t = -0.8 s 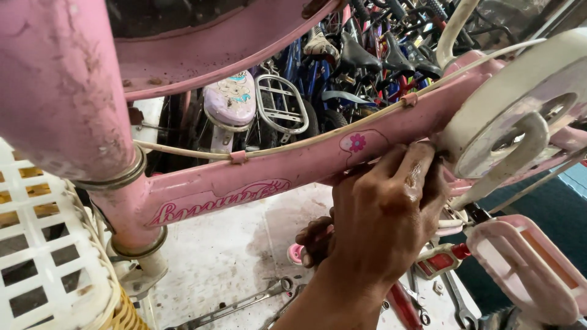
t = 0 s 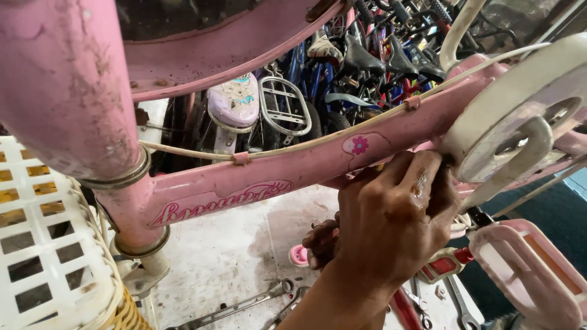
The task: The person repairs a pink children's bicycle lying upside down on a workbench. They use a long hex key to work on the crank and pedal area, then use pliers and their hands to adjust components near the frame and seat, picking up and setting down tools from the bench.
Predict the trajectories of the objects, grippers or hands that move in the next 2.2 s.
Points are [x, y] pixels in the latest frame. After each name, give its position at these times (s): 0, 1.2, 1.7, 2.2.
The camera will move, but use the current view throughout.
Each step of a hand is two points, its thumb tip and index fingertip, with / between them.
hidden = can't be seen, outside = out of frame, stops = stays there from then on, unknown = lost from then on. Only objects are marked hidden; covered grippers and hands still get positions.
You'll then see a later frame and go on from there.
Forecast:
left hand: [452, 178]/[440, 174] [453, 180]/[436, 168] [449, 177]/[437, 165] [438, 186]/[432, 166]
right hand: [503, 265]/[504, 227] outside/[578, 243] unknown

